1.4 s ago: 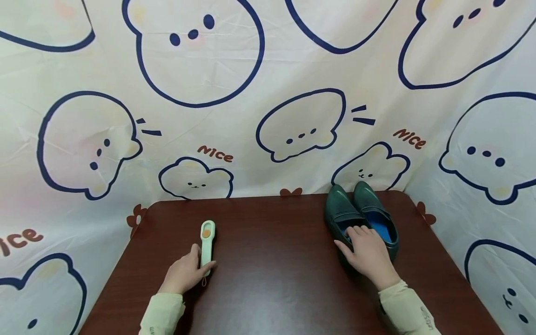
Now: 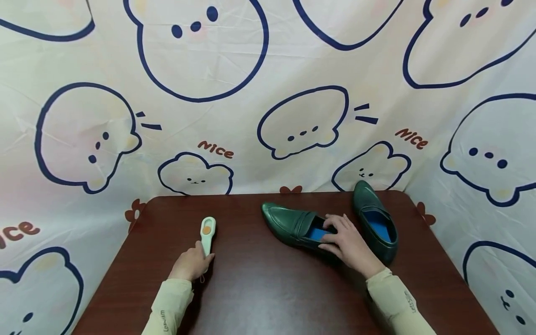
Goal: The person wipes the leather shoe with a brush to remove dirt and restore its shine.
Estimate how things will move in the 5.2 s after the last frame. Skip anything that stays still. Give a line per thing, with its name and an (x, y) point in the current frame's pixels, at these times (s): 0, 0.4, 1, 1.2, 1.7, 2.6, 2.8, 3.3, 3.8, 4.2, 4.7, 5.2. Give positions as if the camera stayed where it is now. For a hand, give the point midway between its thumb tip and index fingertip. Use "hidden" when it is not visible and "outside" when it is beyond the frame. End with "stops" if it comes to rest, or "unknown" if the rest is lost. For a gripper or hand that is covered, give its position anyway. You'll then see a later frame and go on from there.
light green shoe brush: (207, 243) (207, 243) (208, 242) (209, 243) (206, 242) (214, 228) (221, 229) (238, 235) (255, 239) (267, 242) (269, 242) (264, 241)
green leather loafer: (303, 229) (301, 227) (289, 224) (286, 224) (285, 224) (284, 223) (281, 224) (282, 224) (282, 225) (287, 226) (290, 226) (285, 226)
left hand: (201, 252) (201, 252) (203, 253) (202, 253) (199, 253) (210, 239) (216, 241) (233, 246) (249, 251) (262, 252) (264, 253) (257, 252)
right hand: (317, 245) (318, 234) (310, 227) (308, 226) (307, 226) (302, 214) (300, 215) (302, 216) stops

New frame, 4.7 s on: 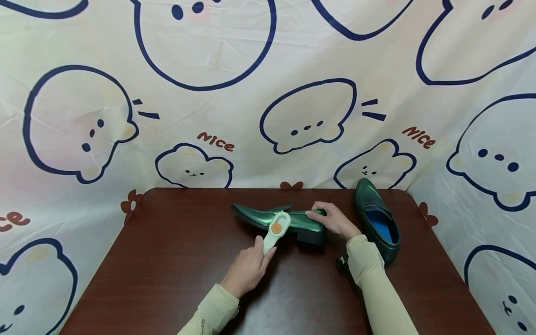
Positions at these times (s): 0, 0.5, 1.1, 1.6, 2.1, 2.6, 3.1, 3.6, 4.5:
light green shoe brush: (270, 240) (264, 239) (257, 237) (242, 234) (213, 225) (263, 234) (274, 238) (269, 235) (256, 230)
green leather loafer: (291, 223) (286, 224) (283, 223) (282, 222) (282, 222) (286, 222) (275, 221) (290, 224) (280, 226)
left hand: (264, 250) (257, 250) (251, 247) (237, 244) (210, 233) (255, 244) (267, 246) (262, 244) (250, 240)
right hand: (304, 216) (304, 217) (304, 216) (304, 216) (305, 216) (304, 216) (304, 217) (304, 218) (289, 208)

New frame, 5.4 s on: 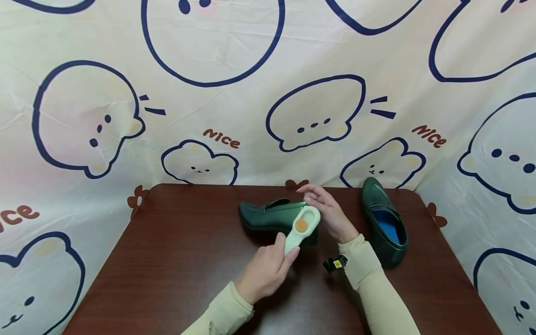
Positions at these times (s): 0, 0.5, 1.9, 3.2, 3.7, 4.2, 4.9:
light green shoe brush: (293, 240) (296, 242) (294, 232) (287, 228) (300, 229) (280, 227) (302, 241)
left hand: (287, 250) (290, 250) (289, 241) (281, 237) (295, 237) (275, 237) (294, 249)

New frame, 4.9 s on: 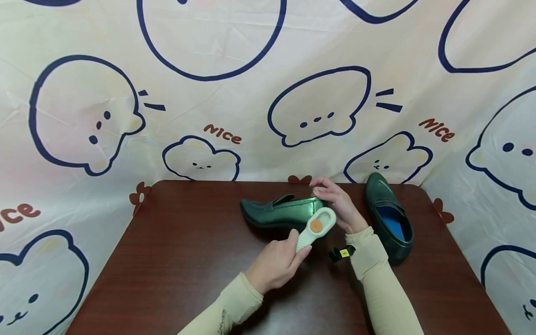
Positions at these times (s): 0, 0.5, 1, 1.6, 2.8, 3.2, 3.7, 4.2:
light green shoe brush: (305, 239) (302, 237) (285, 235) (273, 229) (274, 226) (284, 227) (301, 228) (284, 226)
green leather loafer: (285, 214) (285, 214) (281, 215) (295, 217) (295, 217) (278, 213) (284, 215) (277, 214)
left hand: (297, 247) (295, 246) (279, 244) (267, 239) (268, 235) (277, 236) (294, 236) (278, 234)

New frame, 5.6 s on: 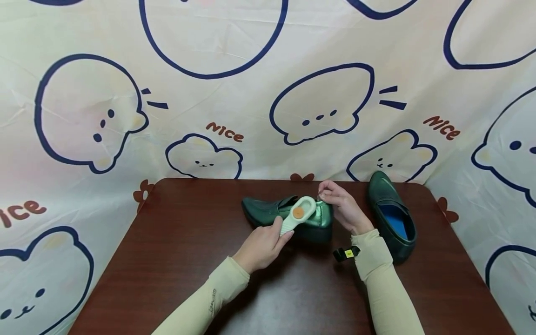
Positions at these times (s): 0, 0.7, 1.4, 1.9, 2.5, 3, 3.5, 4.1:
light green shoe brush: (288, 224) (277, 229) (293, 236) (271, 234) (295, 227) (272, 227) (294, 221) (277, 222)
green leather loafer: (281, 211) (277, 211) (286, 215) (299, 217) (286, 214) (296, 215) (288, 209) (300, 209)
left hand: (281, 233) (269, 237) (284, 242) (264, 243) (287, 234) (265, 235) (285, 228) (271, 230)
right hand: (314, 194) (313, 194) (312, 194) (313, 193) (313, 193) (319, 190) (322, 186) (324, 187)

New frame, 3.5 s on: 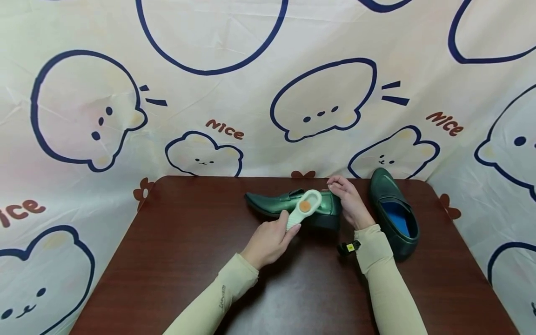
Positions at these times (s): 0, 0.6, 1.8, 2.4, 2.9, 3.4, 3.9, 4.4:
light green shoe brush: (295, 219) (278, 220) (290, 218) (259, 216) (250, 214) (266, 222) (279, 226) (257, 217)
green leather loafer: (289, 207) (301, 207) (288, 206) (298, 207) (298, 207) (298, 208) (304, 209) (297, 209)
left hand: (286, 226) (272, 228) (285, 225) (254, 224) (245, 223) (259, 231) (270, 234) (251, 226)
right hand: (323, 184) (326, 185) (324, 187) (327, 190) (324, 190) (311, 199) stops

